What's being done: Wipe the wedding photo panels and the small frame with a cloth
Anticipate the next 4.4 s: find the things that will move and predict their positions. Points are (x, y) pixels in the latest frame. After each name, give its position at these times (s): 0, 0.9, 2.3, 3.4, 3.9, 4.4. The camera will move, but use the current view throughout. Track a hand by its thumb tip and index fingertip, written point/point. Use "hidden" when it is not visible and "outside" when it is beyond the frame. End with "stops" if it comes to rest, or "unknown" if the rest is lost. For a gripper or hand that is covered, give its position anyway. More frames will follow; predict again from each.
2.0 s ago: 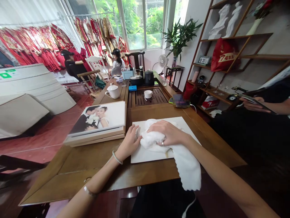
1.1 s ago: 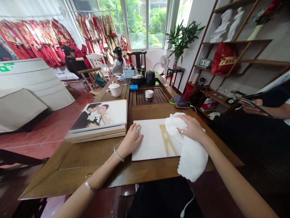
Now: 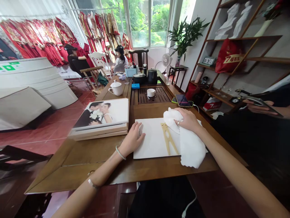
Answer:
white cleaning cloth: (185, 136) (206, 160) (182, 150) (162, 137) (166, 161) (177, 145)
left hand: (143, 133)/(142, 124) (144, 134)/(143, 124) (142, 133)/(142, 127) (138, 123)/(141, 120) (138, 125)/(138, 121) (143, 134)/(141, 124)
right hand: (175, 120)/(173, 112) (193, 147)/(184, 137) (164, 134)/(160, 125) (145, 131)/(140, 122) (154, 164)/(143, 154) (162, 134)/(155, 125)

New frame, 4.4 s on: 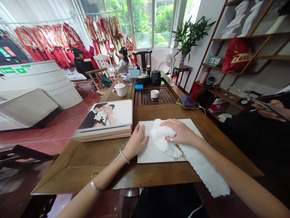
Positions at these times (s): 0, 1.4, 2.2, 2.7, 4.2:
white cleaning cloth: (184, 150) (195, 146) (202, 140) (223, 173) (173, 158)
left hand: (147, 136)/(145, 126) (146, 136)/(146, 128) (146, 136)/(146, 128) (146, 136)/(146, 128) (145, 131)/(145, 125)
right hand: (167, 137)/(160, 127) (177, 135)/(170, 126) (186, 124)/(182, 115) (208, 156)/(197, 144) (164, 160)/(153, 150)

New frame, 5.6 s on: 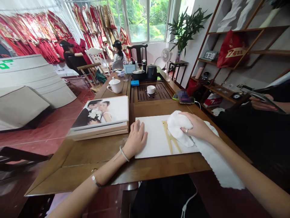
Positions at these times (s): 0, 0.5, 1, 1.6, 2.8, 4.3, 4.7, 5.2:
white cleaning cloth: (197, 139) (193, 150) (195, 137) (190, 148) hidden (180, 131) (192, 149) (185, 137)
right hand: (182, 127)/(178, 115) (183, 147)/(173, 131) (178, 118)/(178, 109) (178, 143)/(170, 128) unknown

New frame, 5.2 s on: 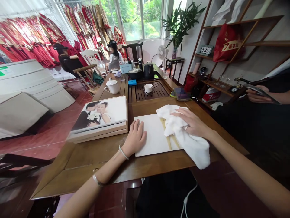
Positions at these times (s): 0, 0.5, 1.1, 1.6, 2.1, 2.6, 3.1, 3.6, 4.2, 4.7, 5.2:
white cleaning cloth: (184, 133) (188, 147) (172, 142) (171, 137) (160, 147) (151, 138) (179, 142) (183, 131) (190, 137) (187, 137) (190, 138)
left hand: (145, 132)/(143, 123) (145, 132)/(145, 123) (144, 133)/(144, 124) (144, 131)/(143, 122) (142, 129)/(139, 117) (139, 122)/(131, 114) (148, 132)/(147, 126) (148, 134)/(147, 126) (149, 133)/(146, 124) stops
right hand: (183, 126)/(171, 116) (185, 149)/(184, 141) (170, 144)/(160, 133) (165, 131)/(159, 122) (152, 143)/(145, 135) (143, 131)/(137, 122) (175, 137)/(172, 130) (174, 122)/(173, 116) (182, 124)/(181, 118) (179, 126)/(177, 119) (179, 126)/(178, 121)

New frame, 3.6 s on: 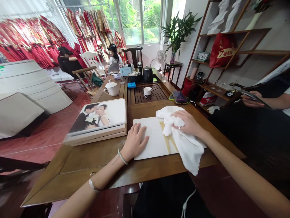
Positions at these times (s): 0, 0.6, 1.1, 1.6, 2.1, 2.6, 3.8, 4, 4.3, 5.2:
white cleaning cloth: (181, 134) (189, 140) (186, 140) (188, 141) (185, 147) (184, 137) (170, 149) (171, 149) (159, 139) (160, 144)
left hand: (147, 136)/(146, 129) (148, 136)/(145, 127) (148, 136)/(144, 127) (147, 136)/(145, 127) (148, 136)/(145, 127) (148, 136)/(145, 127) (145, 139)/(144, 127) (145, 139)/(144, 127) (146, 137)/(145, 128) (142, 129)/(137, 119)
right hand: (173, 125)/(171, 119) (181, 127)/(179, 121) (177, 129)/(176, 122) (178, 129)/(177, 124) (181, 145)/(177, 138) (179, 122)/(179, 118) (168, 151)/(162, 144) (167, 148)/(161, 141) (151, 131)/(147, 123) (150, 137)/(145, 130)

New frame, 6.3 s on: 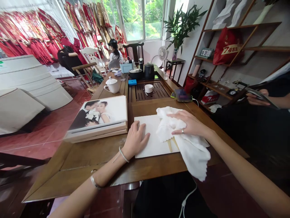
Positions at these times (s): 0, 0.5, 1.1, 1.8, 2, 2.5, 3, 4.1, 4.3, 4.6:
white cleaning cloth: (184, 138) (196, 140) (199, 152) (191, 145) (198, 152) (188, 132) (193, 149) (165, 133) (161, 135) (166, 150)
left hand: (148, 134)/(146, 127) (148, 134)/(146, 126) (148, 134)/(146, 126) (148, 134)/(146, 127) (148, 134)/(146, 127) (148, 134)/(146, 127) (148, 134)/(146, 126) (148, 134)/(146, 127) (144, 134)/(145, 126) (139, 129)/(140, 126)
right hand: (171, 133)/(168, 117) (185, 128)/(185, 122) (191, 146)/(188, 140) (180, 137)/(179, 131) (192, 149)/(189, 142) (177, 120)/(178, 116) (184, 143)/(182, 137) (157, 121)/(158, 118) (153, 124)/(153, 120) (154, 143)/(152, 137)

